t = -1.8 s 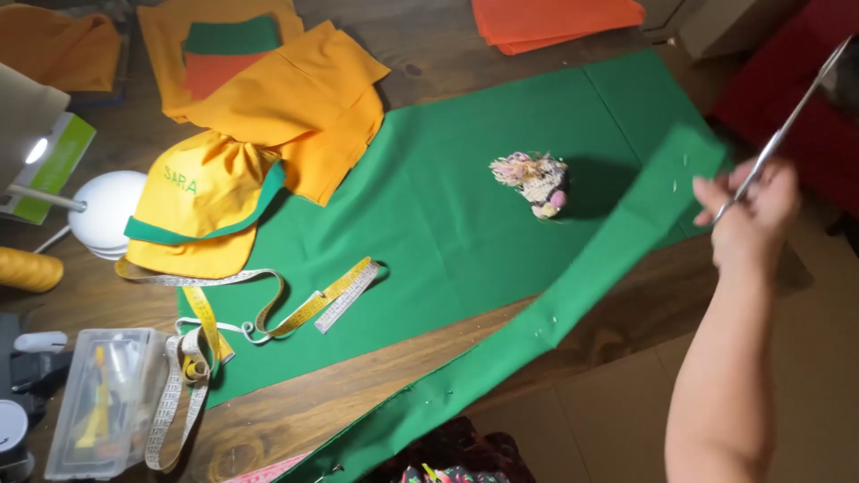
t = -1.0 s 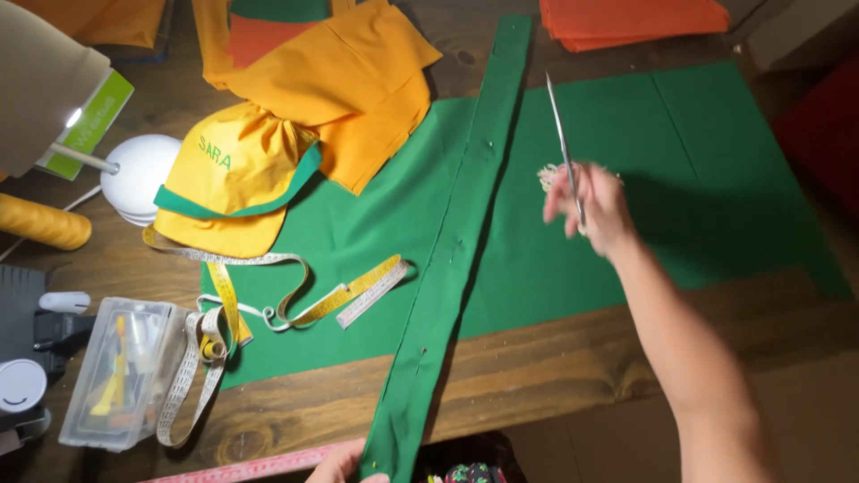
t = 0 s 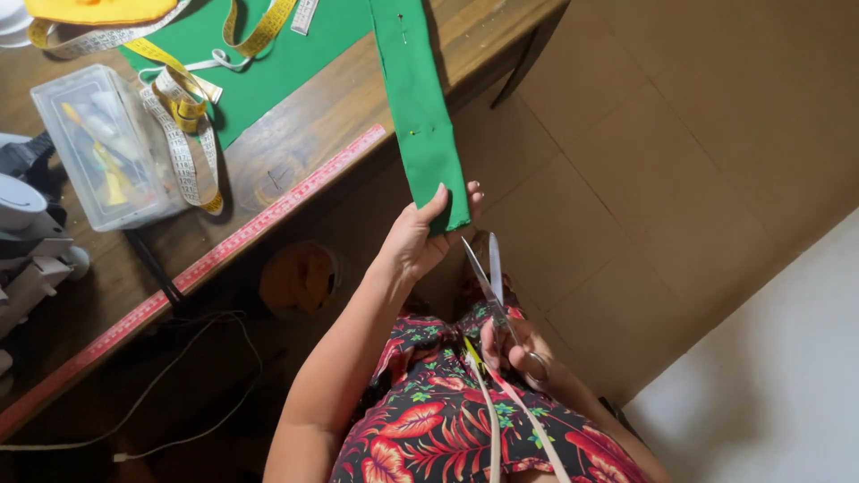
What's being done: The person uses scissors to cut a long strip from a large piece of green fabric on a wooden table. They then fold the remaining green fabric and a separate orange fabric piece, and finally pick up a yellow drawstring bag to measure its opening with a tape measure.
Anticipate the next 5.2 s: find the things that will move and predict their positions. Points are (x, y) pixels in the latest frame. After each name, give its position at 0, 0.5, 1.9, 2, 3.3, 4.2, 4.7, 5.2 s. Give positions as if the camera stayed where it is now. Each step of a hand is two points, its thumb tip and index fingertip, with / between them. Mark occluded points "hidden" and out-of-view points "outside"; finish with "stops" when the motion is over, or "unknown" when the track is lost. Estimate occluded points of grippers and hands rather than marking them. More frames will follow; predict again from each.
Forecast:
pinned green fabric strip: (409, 74) (411, 61) (436, 60) stops
metal scissors: (497, 306) (497, 283) (499, 268) (499, 269) (500, 244) (497, 227) (499, 228) (500, 214)
left hand: (448, 185)/(462, 184) (468, 195)/(478, 195) (499, 231)/(494, 229) (499, 235)/(495, 233) (493, 201)/(482, 198) (493, 207)/(481, 197) (493, 181)/(483, 187) (485, 191)/(474, 196)
right hand: (518, 348)/(485, 345) (519, 317)/(476, 319) (518, 296)/(480, 298) (517, 297)/(484, 300) (528, 267)/(482, 274) (519, 245)/(475, 249) (523, 246)/(482, 252) (531, 229)/(480, 233)

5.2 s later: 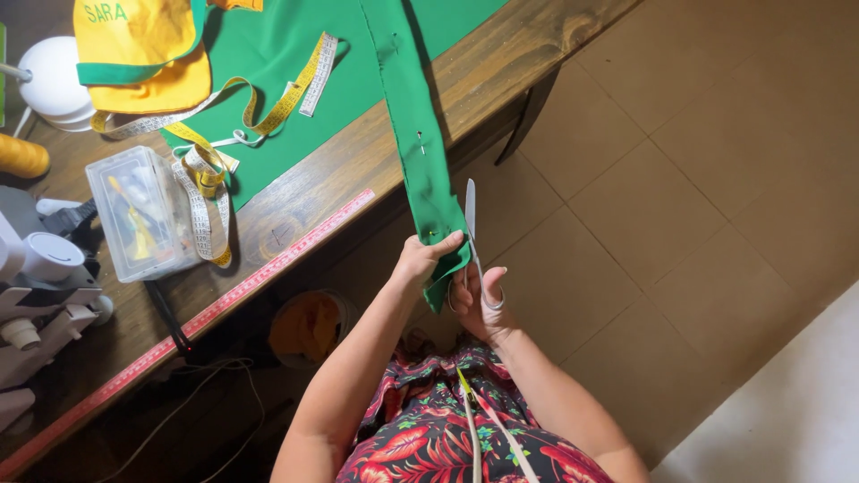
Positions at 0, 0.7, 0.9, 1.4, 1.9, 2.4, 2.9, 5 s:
pinned green fabric strip: (417, 121) (413, 114) (414, 97) (397, 22) (405, 32) (407, 48) outside (400, 35)
metal scissors: (476, 258) (472, 254) (475, 245) (485, 201) (489, 174) (492, 183) (483, 171) (472, 115)
left hand: (462, 236)/(454, 241) (447, 211)/(444, 217) (425, 191)/(405, 201) (441, 79)/(423, 45) (452, 134)/(428, 94) outside outside outside
right hand: (505, 271)/(458, 275) (502, 266)/(458, 278) (507, 260)/(464, 271) (521, 217)/(474, 229) (522, 190)/(477, 196) (530, 194)/(481, 181) (524, 178)/(470, 173) (508, 124)/(458, 110)

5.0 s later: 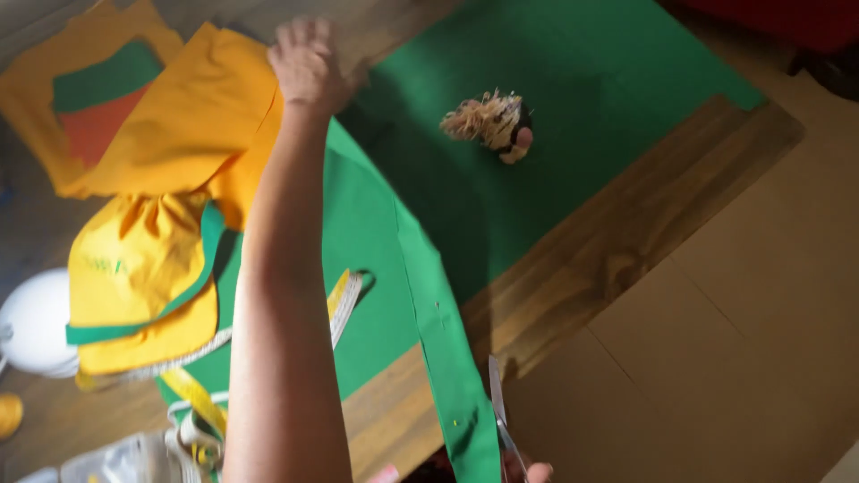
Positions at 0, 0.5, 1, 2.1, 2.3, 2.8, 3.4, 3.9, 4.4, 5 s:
pinned green fabric strip: (417, 255) (412, 226) (425, 243) (433, 316) (431, 317) (437, 328) (436, 343) (434, 326) (435, 324) (439, 334)
metal scissors: (503, 427) (498, 418) (494, 410) (487, 418) (484, 413) (486, 421) (487, 439) (481, 440) (482, 435) (489, 445)
left hand: (366, 66)/(324, 24) (349, 34)/(343, 16) (429, 163)/(416, 126) (444, 426)/(471, 396) (439, 431)/(472, 396) (442, 443)/(472, 409) outside/(467, 431) (448, 357)/(432, 317) (454, 365)/(441, 324) (460, 381)/(451, 340)

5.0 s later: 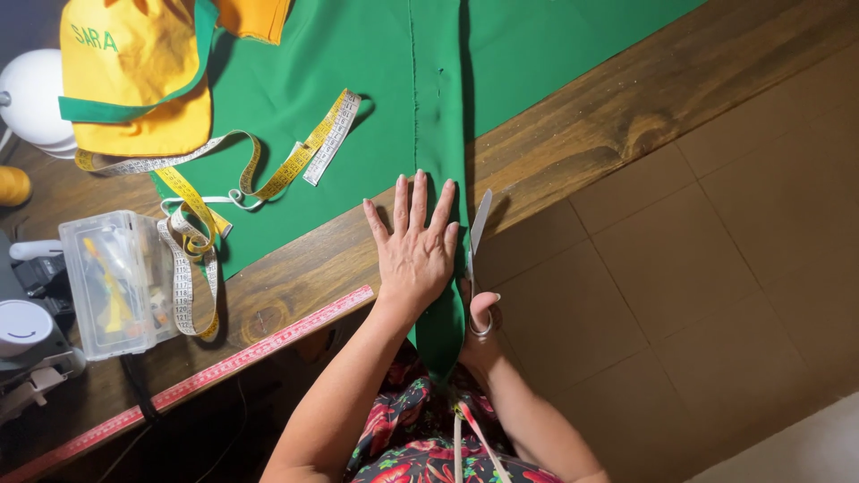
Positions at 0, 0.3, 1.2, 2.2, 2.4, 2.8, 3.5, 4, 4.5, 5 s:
metal scissors: (471, 268) (471, 274) (473, 271) (460, 283) (464, 282) (459, 285) (459, 293) (461, 270) stops
left hand: (455, 225)/(452, 183) (456, 237)/(453, 193) (457, 243)/(452, 201) (452, 226)/(447, 183) unknown
right hand: (476, 264)/(432, 238) (490, 289)/(426, 266) (474, 263)/(431, 294) (483, 317)/(441, 311) (495, 319)/(439, 308) (477, 327)/(443, 324) (471, 336)/(445, 340) (491, 303)/(442, 299) (493, 309)/(444, 303) (499, 309)/(448, 302)

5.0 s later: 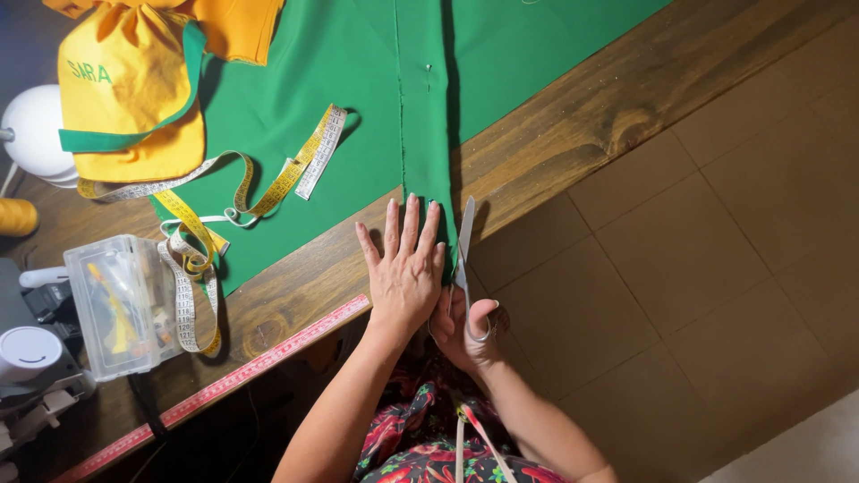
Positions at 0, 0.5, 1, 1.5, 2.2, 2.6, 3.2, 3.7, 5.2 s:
pinned green fabric strip: (427, 177) (427, 183) (426, 156) (426, 156) (424, 167) (424, 170) (423, 161) stops
metal scissors: (460, 274) (455, 292) (458, 267) (459, 266) (458, 268) (459, 268) (455, 290) (455, 269) (454, 267)
left hand: (442, 247)/(437, 205) (442, 256)/(437, 219) (441, 205)/(432, 165) (441, 206)/(432, 167) (442, 236)/(432, 194) (441, 239)/(432, 199) (434, 212)/(433, 174) (436, 216)/(429, 175) (436, 214)/(423, 172)
right hand: (496, 307)/(445, 303) (479, 329)/(442, 331) (491, 297)/(442, 296) (483, 300)/(445, 300) (486, 303)/(444, 302) (490, 302)/(445, 301) (470, 336)/(439, 333) (482, 301)/(440, 301) (484, 300)/(439, 299)

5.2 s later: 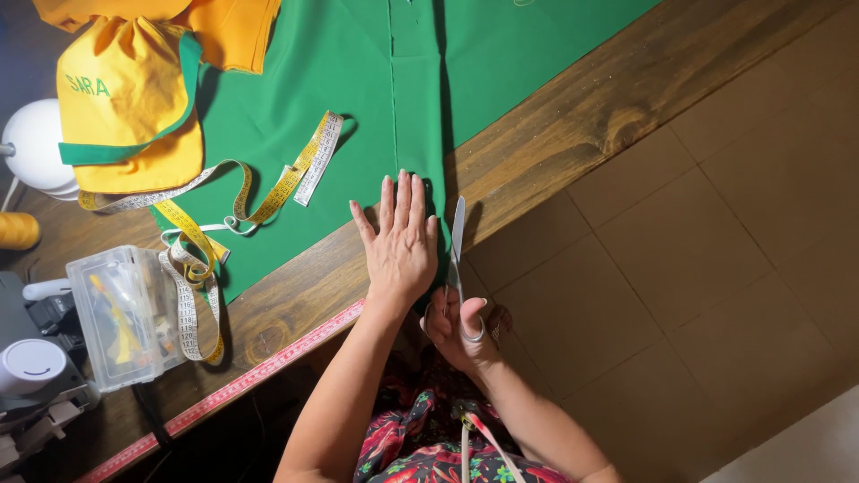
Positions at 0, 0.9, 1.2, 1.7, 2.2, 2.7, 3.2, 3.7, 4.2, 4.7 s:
pinned green fabric strip: (420, 161) (420, 170) (419, 171) (418, 163) (418, 167) (418, 168) (419, 185) (417, 170) (418, 171) (418, 187)
metal scissors: (454, 271) (457, 276) (456, 272) (457, 292) (457, 274) (458, 271) (459, 286) (455, 271) stops
left hand: (434, 219)/(420, 178) (436, 244)/(423, 201) (436, 245)/(423, 202) (433, 220)/(426, 178) (433, 227)/(424, 187) (434, 234)/(425, 194) (434, 239)/(425, 212) (433, 215)/(422, 176) (435, 218)/(422, 179) (436, 245)/(424, 205)
right hand: (484, 304)/(439, 304) (491, 309)/(441, 325) (485, 304)/(446, 311) (479, 334)/(445, 337) (486, 304)/(444, 306) (485, 304)/(446, 309) (497, 320)/(449, 320) (489, 300)/(445, 306) (488, 293)/(447, 298) (497, 295)/(446, 305)

